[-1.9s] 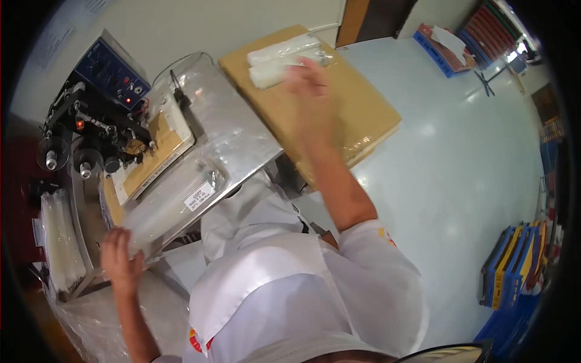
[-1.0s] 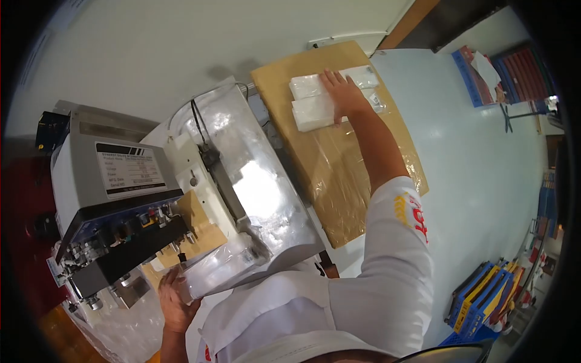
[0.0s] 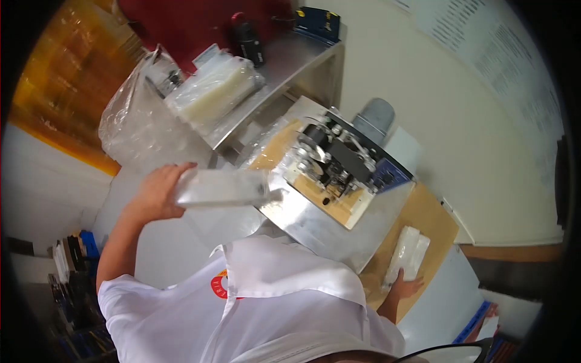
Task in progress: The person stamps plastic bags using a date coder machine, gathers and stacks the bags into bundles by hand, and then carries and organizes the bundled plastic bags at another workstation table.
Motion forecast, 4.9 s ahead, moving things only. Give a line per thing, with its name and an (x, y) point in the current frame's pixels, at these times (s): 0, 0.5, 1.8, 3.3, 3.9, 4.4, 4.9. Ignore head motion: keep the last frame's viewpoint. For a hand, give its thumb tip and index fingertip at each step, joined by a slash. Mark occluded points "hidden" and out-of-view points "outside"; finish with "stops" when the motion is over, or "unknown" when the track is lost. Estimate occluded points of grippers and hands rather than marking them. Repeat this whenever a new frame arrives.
clear plastic bag bundle: (222, 188) (178, 53) (292, 54) hidden (280, 53) stops
clear plastic bag bundle: (402, 254) (400, 256) (402, 255) (406, 249) (392, 292) (199, 37) (290, 40)
clear plastic bag bundle: (417, 257) (415, 258) (415, 263) (399, 280) (412, 301) (435, 300) (359, 353)
left hand: (181, 209)/(193, 166) (152, 94)/(144, 63) (281, 67)/(283, 49) (385, 256)/(404, 232) (348, 289)/(404, 254) (242, 38)/(248, 14) (304, 66)/(302, 45)
right hand: (400, 271)/(424, 276) (384, 280)/(403, 288) (380, 296)/(403, 299) (386, 276)/(406, 286) (415, 302)/(412, 292) (441, 309)/(444, 289) outside/(380, 349)

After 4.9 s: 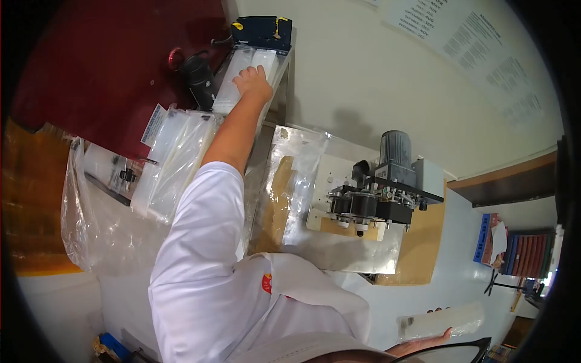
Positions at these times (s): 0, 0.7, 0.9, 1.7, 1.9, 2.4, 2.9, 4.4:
clear plastic bag bundle: (263, 73) (243, 116) (243, 116) (243, 116) (243, 116) (243, 116) (243, 116) hidden
clear plastic bag bundle: (442, 323) (443, 317) (438, 322) (433, 329) (432, 330) (433, 332) (440, 339) (92, 139)
black bottle: (200, 82) (201, 91) (201, 90) (277, 77) (262, 78) (257, 82) (255, 90) hidden
left hand: (268, 90)/(257, 65) (212, 81)/(203, 49) (203, 81)/(204, 47) (280, 68)/(263, 34) (265, 72)/(257, 35) (260, 76)/(268, 40) (282, 58)/(271, 6) (202, 340)/(197, 336)
right hand: (450, 325)/(448, 311) (453, 322)/(454, 302) (449, 329)/(452, 306) (442, 338)/(447, 312) (441, 339)/(445, 316) (441, 341)/(447, 317) (441, 356)/(458, 314) (84, 166)/(86, 142)

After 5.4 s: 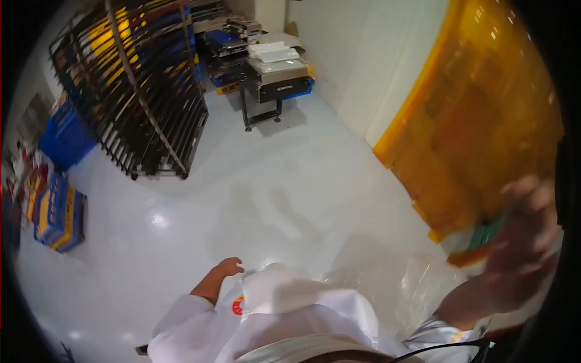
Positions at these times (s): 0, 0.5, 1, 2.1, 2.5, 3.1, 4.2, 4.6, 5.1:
left hand: (245, 272)/(241, 263) (250, 248)/(245, 245) (260, 186)/(256, 186) (298, 123)/(294, 126) (298, 103)/(296, 106) (339, 21)/(336, 20) (282, 53)/(280, 59) (272, 47)/(269, 53) (271, 41)/(268, 50)

